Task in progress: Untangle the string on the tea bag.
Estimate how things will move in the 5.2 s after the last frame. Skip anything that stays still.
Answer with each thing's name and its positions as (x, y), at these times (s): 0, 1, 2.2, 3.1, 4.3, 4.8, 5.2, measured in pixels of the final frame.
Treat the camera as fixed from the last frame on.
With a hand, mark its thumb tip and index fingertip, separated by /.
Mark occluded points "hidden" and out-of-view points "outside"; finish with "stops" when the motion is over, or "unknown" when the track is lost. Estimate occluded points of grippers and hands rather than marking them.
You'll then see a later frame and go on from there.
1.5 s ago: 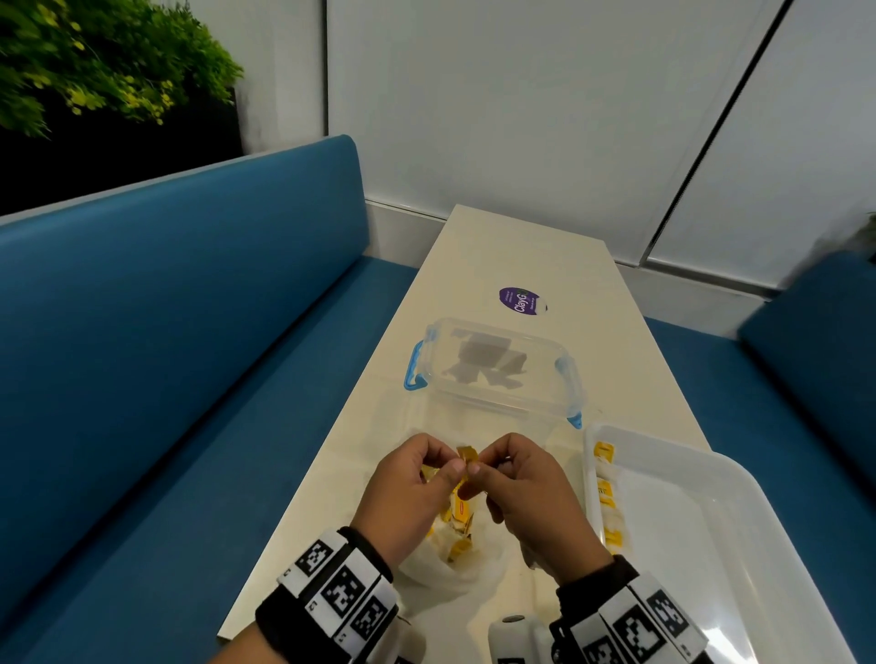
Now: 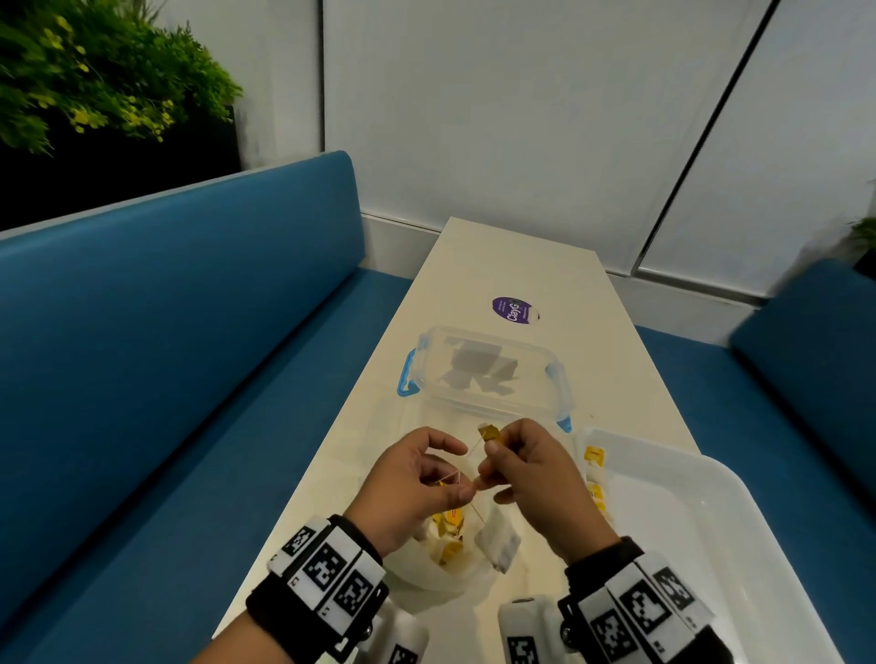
tea bag with yellow tag: (498, 539) (512, 555) (493, 579) hidden (498, 526) (511, 510) (522, 497)
left hand: (470, 495)/(464, 454) (439, 475)/(467, 469) (447, 486)/(466, 452) (463, 484)/(460, 490) (414, 433)/(447, 452) (454, 435)/(474, 419) (461, 459)/(480, 434)
right hand: (489, 442)/(492, 452) (484, 443)/(484, 457) (452, 498)/(460, 506) (456, 499)/(435, 419) (478, 463)/(451, 427) (446, 475)/(418, 460) (445, 506)/(432, 495)

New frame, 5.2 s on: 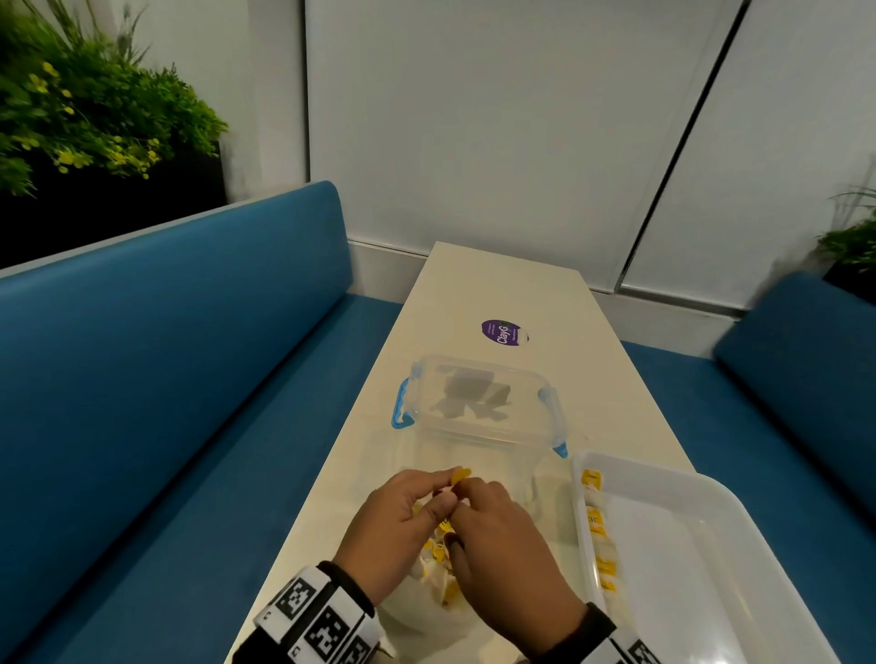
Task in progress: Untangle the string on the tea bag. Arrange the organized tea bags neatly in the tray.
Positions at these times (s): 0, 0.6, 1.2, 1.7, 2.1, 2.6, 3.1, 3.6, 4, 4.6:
tea bag with yellow tag: (523, 532) (539, 511) (630, 521) (623, 509) (616, 534) (667, 595) (668, 654) (683, 514) (629, 510) (617, 500)
left hand: (460, 494)/(478, 468) (459, 518)/(454, 479) (651, 532)/(632, 530) (621, 475)/(649, 500) (613, 513)/(647, 504) (660, 573)/(699, 576) (570, 560)/(593, 540) (443, 489)/(463, 477) (401, 514)/(421, 501) (447, 490)/(454, 495)
right hand: (446, 544)/(432, 533) (533, 460)/(518, 434) (669, 487)/(666, 442) (615, 580)/(643, 572) (685, 565)/(681, 565) (683, 590)/(683, 559) (675, 639)/(687, 649) (688, 500)/(694, 508) (632, 504)/(625, 501) (596, 472)/(587, 456)

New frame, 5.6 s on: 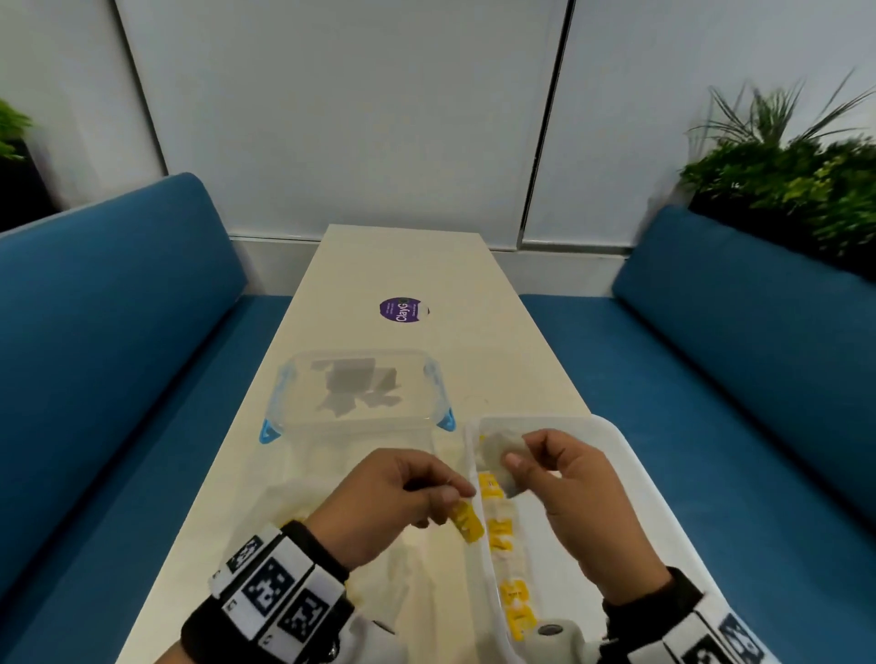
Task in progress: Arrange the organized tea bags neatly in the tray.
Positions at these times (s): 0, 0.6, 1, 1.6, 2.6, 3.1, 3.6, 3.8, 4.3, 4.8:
tea bag with yellow tag: (504, 459) (503, 521) (565, 443) (520, 475) stops
tea bag with yellow tag: hidden hidden hidden hidden hidden hidden hidden hidden (375, 439) (452, 446)
tea bag with yellow tag: hidden hidden hidden hidden hidden hidden hidden hidden (309, 480) (422, 496)
left hand: (455, 495)/(471, 497) (497, 478)/(505, 480) (475, 484)/(489, 465) (353, 513)/(363, 494) (286, 531)/(297, 526) (298, 576)/(298, 567) (295, 560)/(297, 570) (290, 532)/(279, 539) (296, 426)/(307, 435) (433, 417)/(452, 431)
right hand: (505, 456)/(503, 461) (492, 481)/(488, 510) (558, 430)/(579, 446) (498, 472)/(520, 478) (517, 443)/(525, 418) (306, 541)/(297, 522) (336, 529)/(321, 530) (333, 504)/(316, 507) (385, 427)/(389, 415) (440, 443)/(447, 421)

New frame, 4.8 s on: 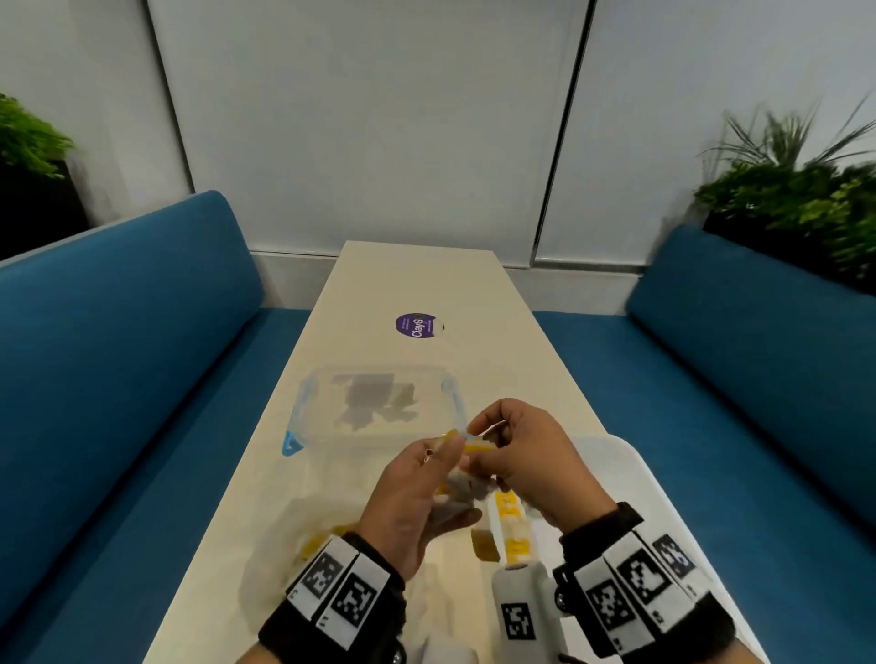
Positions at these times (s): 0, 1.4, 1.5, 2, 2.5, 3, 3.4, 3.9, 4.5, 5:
tea bag with yellow tag: (475, 463) (536, 495) stops
tea bag with yellow tag: hidden (443, 488) (441, 488) (446, 493) (441, 519) (437, 492) (453, 488) (476, 463) (546, 524) (537, 518)
tea bag with yellow tag: hidden hidden hidden hidden hidden (447, 530) (463, 527) (460, 515) (457, 513) (455, 510)
tea bag with yellow tag: (445, 512) (439, 530) (438, 531) (440, 538) (426, 568) (418, 555) (433, 548) (435, 530) (434, 534) (428, 524)
left hand: (457, 434)/(474, 448) (452, 483)/(455, 496) (449, 482)/(453, 496) (457, 495)/(462, 490) (459, 522)/(457, 499) (441, 498)/(447, 485) (450, 481)/(458, 487) (434, 460)/(463, 477) (451, 509)/(457, 488) (449, 502)/(446, 478)
right hand: (462, 460)/(470, 438) (539, 502)/(539, 488) (537, 504)/(539, 488) (539, 484)/(551, 457) (449, 497)/(451, 502) (465, 477)/(465, 485) (460, 482)/(461, 466) (486, 448)/(491, 457) (558, 517)/(543, 508) (476, 447)/(489, 456)

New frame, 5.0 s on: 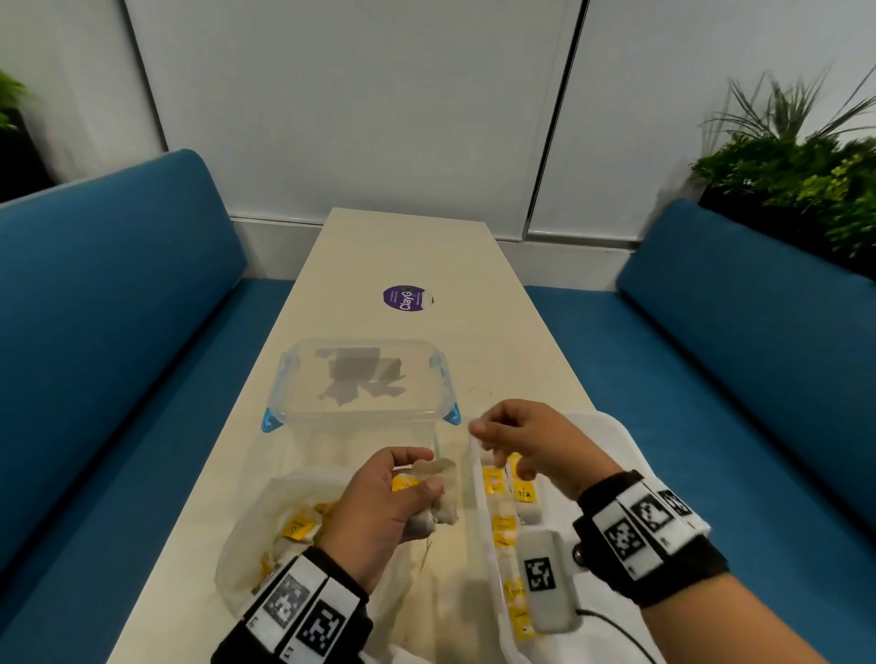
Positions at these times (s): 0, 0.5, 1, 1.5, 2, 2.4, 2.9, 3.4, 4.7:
tea bag with yellow tag: (441, 490) (432, 490) (400, 490) (434, 520) (527, 457) (539, 519) (535, 520) stops
tea bag with yellow tag: (413, 504) (396, 516) (367, 527) (393, 547) (413, 532) (420, 527) (453, 516) (549, 480) (544, 547)
left hand: (435, 482)/(432, 457) (418, 463)/(424, 471) (390, 459)/(394, 464) (423, 484)/(427, 497) (432, 477)/(443, 477) (418, 502)/(447, 481) (445, 490)/(435, 451) (375, 507)/(387, 482) (258, 572)/(257, 507)
right hand: (464, 426)/(477, 435) (459, 476)/(435, 452) (410, 548)/(405, 549) (438, 507)/(447, 501) (520, 449)/(534, 451) (547, 512)/(552, 515) (458, 491)/(471, 500) (558, 465)/(556, 473) (311, 582)/(325, 559)

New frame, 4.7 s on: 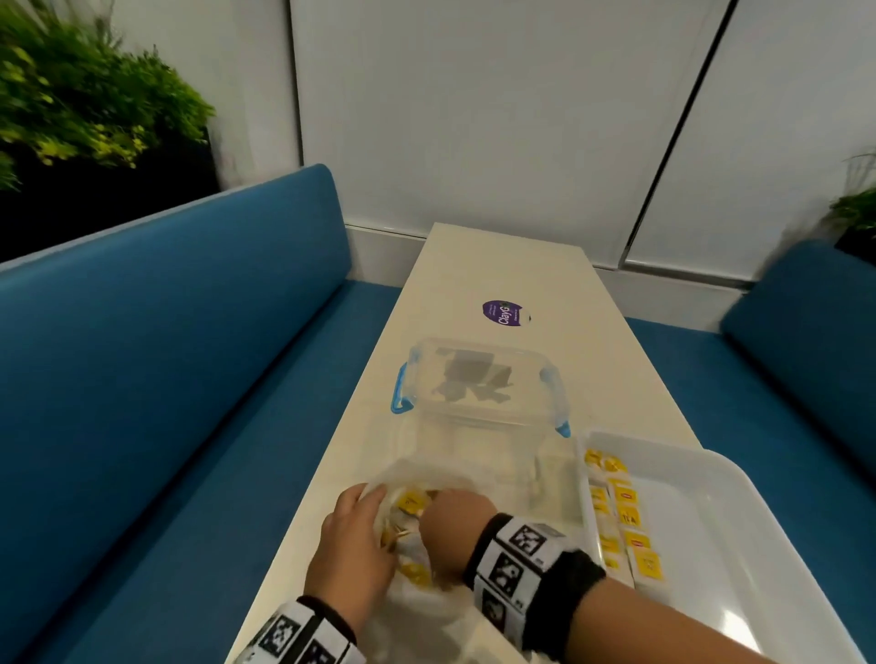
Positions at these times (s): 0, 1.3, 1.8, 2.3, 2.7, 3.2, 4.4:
bunch of tea bags: hidden (468, 452) (558, 504) (625, 511) (637, 552) (633, 563) (641, 509)
tea bag with yellow tag: hidden hidden hidden hidden (664, 520) (690, 502) (680, 533)
left hand: (386, 533)/(386, 477) (430, 402)/(498, 416) (577, 491)/(582, 465) (635, 504)/(647, 476) (651, 512)/(649, 516) (657, 522)/(651, 534) (682, 510)/(669, 508)
right hand: (432, 553)/(441, 536) (464, 427)/(476, 414) (589, 472)/(585, 450) (651, 510)/(647, 487) (661, 509)/(667, 509) (668, 510)/(677, 500) (676, 508)/(678, 491)

